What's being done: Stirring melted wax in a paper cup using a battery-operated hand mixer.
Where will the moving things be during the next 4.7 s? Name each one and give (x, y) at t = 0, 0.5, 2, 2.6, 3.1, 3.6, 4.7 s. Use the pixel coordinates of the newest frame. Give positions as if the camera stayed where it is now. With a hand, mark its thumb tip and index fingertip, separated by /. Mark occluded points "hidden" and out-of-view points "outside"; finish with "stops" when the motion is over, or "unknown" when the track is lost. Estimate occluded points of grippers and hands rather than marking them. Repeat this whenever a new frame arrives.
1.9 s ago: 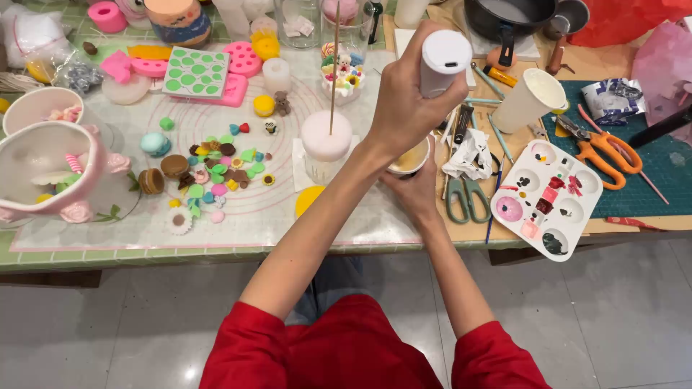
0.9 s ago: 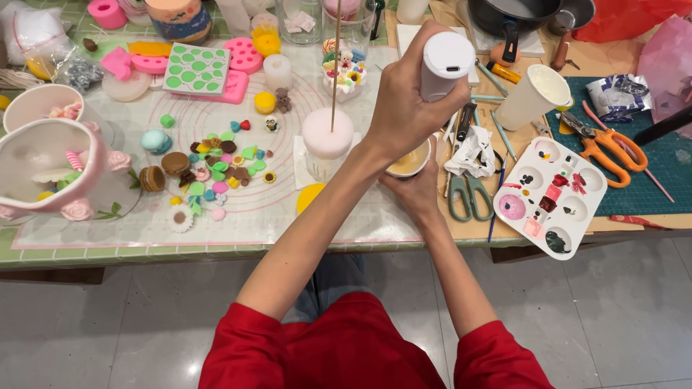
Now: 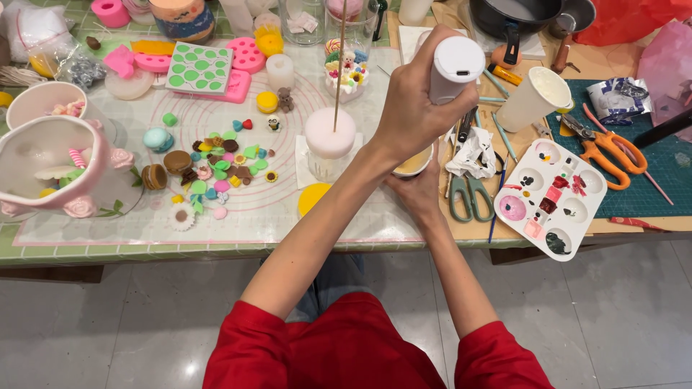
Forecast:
white battery-operated hand mixer: (451, 77) (454, 78) (443, 80) (435, 82) (436, 82) (437, 82) (441, 81)
left hand: (476, 84)/(463, 39) (481, 84)/(467, 43) (470, 87)/(458, 48) (466, 84)/(452, 55) (466, 82)/(453, 57) (466, 85)/(456, 56) (473, 83)/(461, 51)

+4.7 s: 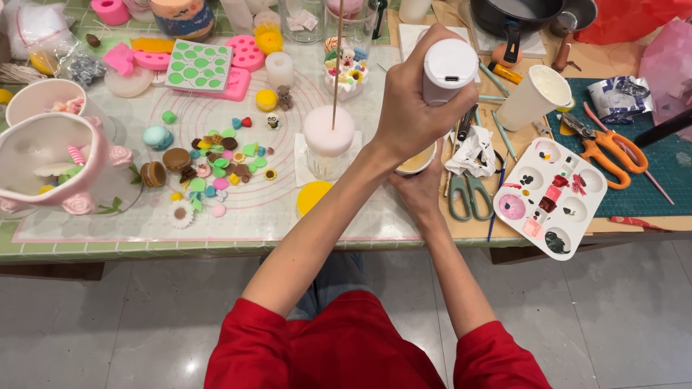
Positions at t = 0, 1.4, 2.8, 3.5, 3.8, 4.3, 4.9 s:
white battery-operated hand mixer: (443, 80) (454, 48) (451, 106) (467, 62) (460, 67) (451, 61) (448, 56)
paper cup of yellow melted wax: (413, 158) (420, 137) (418, 187) (420, 150) (417, 144) (409, 141) (411, 137)
left hand: (475, 83)/(463, 51) (485, 46)/(472, 28) (509, 106)/(477, 72) (529, 42)/(495, 30) (521, 41)/(491, 28) (508, 48)/(481, 20) (497, 44)/(473, 10)
right hand: (380, 164)/(425, 123) (388, 150)/(427, 114) (389, 204)/(415, 152) (394, 168)/(425, 122) (391, 165)/(427, 117) (388, 160)/(419, 121) (388, 158)/(419, 118)

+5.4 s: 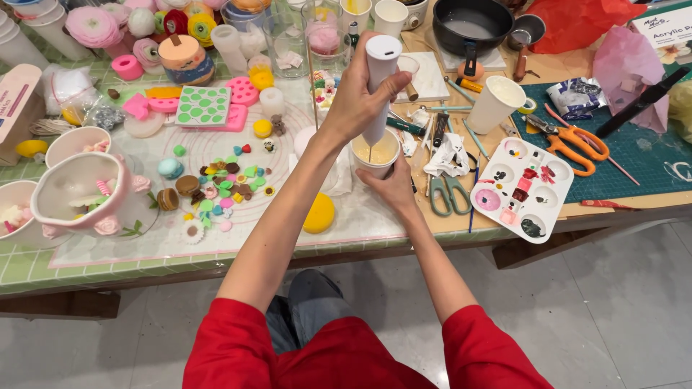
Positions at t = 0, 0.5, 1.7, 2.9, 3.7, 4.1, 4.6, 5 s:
left hand: (411, 75)/(391, 51) (410, 76)/(392, 54) (417, 73)/(399, 65) (416, 63)/(403, 51) (411, 69)/(396, 61) (392, 59)/(386, 52) (387, 62)/(384, 44) (387, 65)/(381, 47)

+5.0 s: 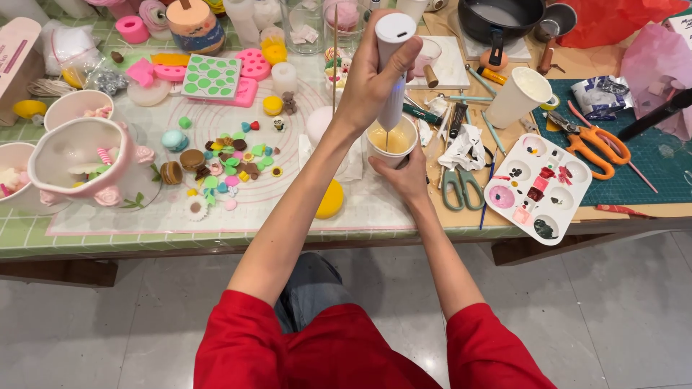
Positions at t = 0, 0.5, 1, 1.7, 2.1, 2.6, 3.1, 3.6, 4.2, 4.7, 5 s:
white battery-operated hand mixer: (393, 68) (393, 69) (394, 69) (394, 68) (395, 68) (393, 69) (401, 70) (401, 67) (401, 69) (400, 70) (412, 74)
left hand: (416, 46)/(409, 25) (419, 48)/(412, 30) (420, 46)/(414, 26) (420, 46)/(411, 28) (420, 46)/(412, 29) (421, 46)/(412, 28) (430, 49)/(421, 31) (430, 43)/(420, 27) (430, 49)/(421, 29) (431, 51)/(421, 30) (442, 57)/(433, 37)
right hand: (370, 160)/(394, 123) (370, 159)/(392, 124) (405, 150)/(419, 112) (413, 144)/(411, 137) (421, 129)/(421, 129) (383, 165)/(417, 116) (371, 156)/(404, 124) (372, 161)/(401, 133) (370, 166)/(396, 136) stops

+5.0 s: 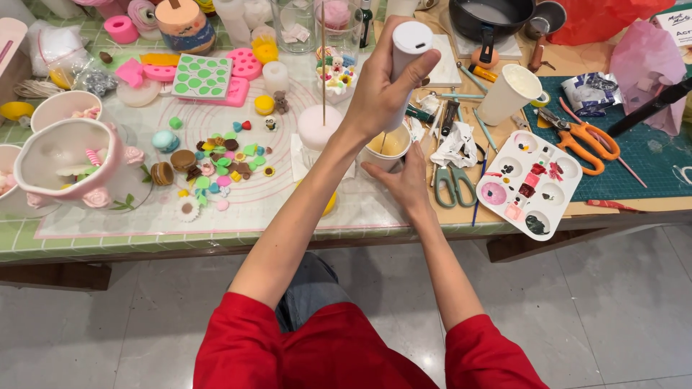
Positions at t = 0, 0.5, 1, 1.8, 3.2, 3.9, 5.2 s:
right hand: (364, 166)/(389, 137) (364, 166)/(388, 136) (364, 167)/(390, 135) (362, 158)/(388, 117) stops

